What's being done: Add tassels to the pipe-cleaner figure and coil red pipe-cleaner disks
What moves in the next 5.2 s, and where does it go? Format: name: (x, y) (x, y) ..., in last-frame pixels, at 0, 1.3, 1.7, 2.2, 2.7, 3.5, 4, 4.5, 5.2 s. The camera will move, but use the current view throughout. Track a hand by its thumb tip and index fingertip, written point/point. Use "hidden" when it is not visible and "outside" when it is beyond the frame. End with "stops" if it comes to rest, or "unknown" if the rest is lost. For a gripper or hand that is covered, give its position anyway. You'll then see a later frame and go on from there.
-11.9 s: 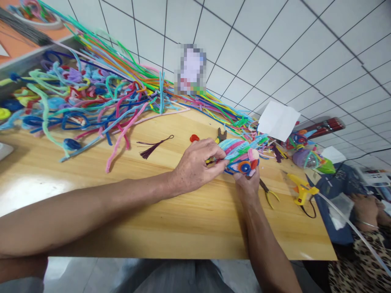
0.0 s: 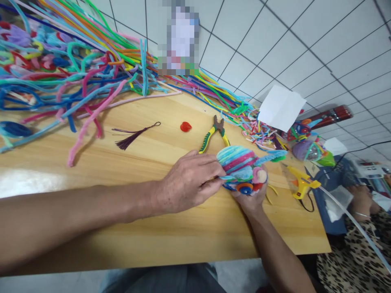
colorful pipe-cleaner lion head figure: (243, 169) (229, 161) (228, 161) (250, 153) (236, 146) (227, 142) (229, 143) (226, 142) (225, 138)
dark purple tassel: hidden (198, 178) (198, 179) (211, 162) (204, 147) (197, 148) (192, 145) (194, 137) (193, 138)
left hand: (221, 177)/(221, 181) (214, 158)/(211, 162) (214, 160)/(210, 161) (206, 153)/(206, 146) (200, 154)/(205, 139) (202, 157)/(207, 140) (213, 153)/(204, 121) (220, 147)/(213, 134) (219, 152)/(208, 142)
right hand: (226, 186)/(249, 162) (219, 178)/(235, 152) (220, 178)/(236, 153) (238, 164)/(247, 151) (223, 161)/(236, 143) (214, 151)/(235, 140) (232, 156)/(236, 140) (218, 156)/(234, 138) (217, 154)/(234, 137)

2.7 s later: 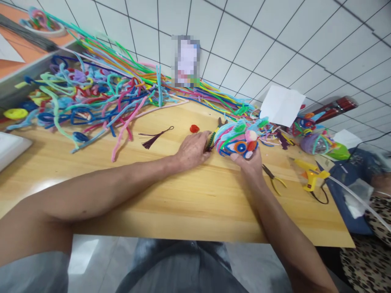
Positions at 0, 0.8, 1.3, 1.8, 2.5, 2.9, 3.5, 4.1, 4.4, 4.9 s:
colorful pipe-cleaner lion head figure: (237, 139) (231, 138) (232, 139) (230, 139) (229, 136) (231, 136) (232, 136) (235, 137) stops
dark purple tassel: (211, 145) (205, 147) (200, 144) (201, 137) (200, 139) (199, 141) (198, 144) (206, 146) stops
dark purple tassel: (153, 139) (153, 139) (153, 139) (153, 139) (153, 139) (153, 139) (168, 130) (236, 188) (239, 198) (236, 195)
left hand: (208, 151)/(211, 138) (210, 153)/(213, 138) (219, 147)/(209, 122) (225, 142)/(218, 133) (224, 147)/(214, 140) (218, 137)/(211, 130) (166, 133)/(164, 135) (254, 176)/(240, 171) (260, 182)/(253, 183) (259, 181)/(249, 183)
right hand: (228, 153)/(239, 138) (220, 147)/(238, 137) (235, 149)/(238, 136) (224, 151)/(237, 135) (223, 150)/(237, 134) unknown

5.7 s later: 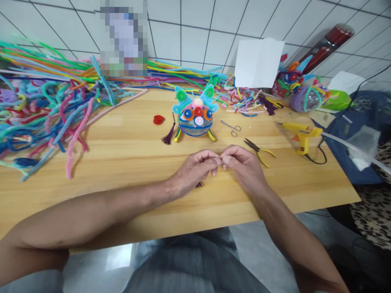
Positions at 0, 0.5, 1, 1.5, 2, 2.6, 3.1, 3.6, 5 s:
dark purple tassel: (200, 182) (202, 182) (201, 182) (200, 182) (204, 183) (222, 161) (223, 160) (225, 162) (240, 169)
left hand: (223, 160)/(220, 165) (220, 160)/(216, 167) (220, 161)/(218, 164) (219, 160)/(217, 163) (219, 168)/(220, 163) (224, 164)/(221, 163) (226, 161)/(217, 164) (225, 162)/(218, 165) (241, 161)/(240, 169)
right hand: (223, 156)/(221, 158) (220, 158)/(221, 161) (223, 155)/(223, 158) (221, 158)/(221, 159) (225, 156)/(224, 157) (226, 158)/(224, 160) (223, 160)/(222, 160) (329, 181)/(317, 177) (247, 171)/(245, 172)

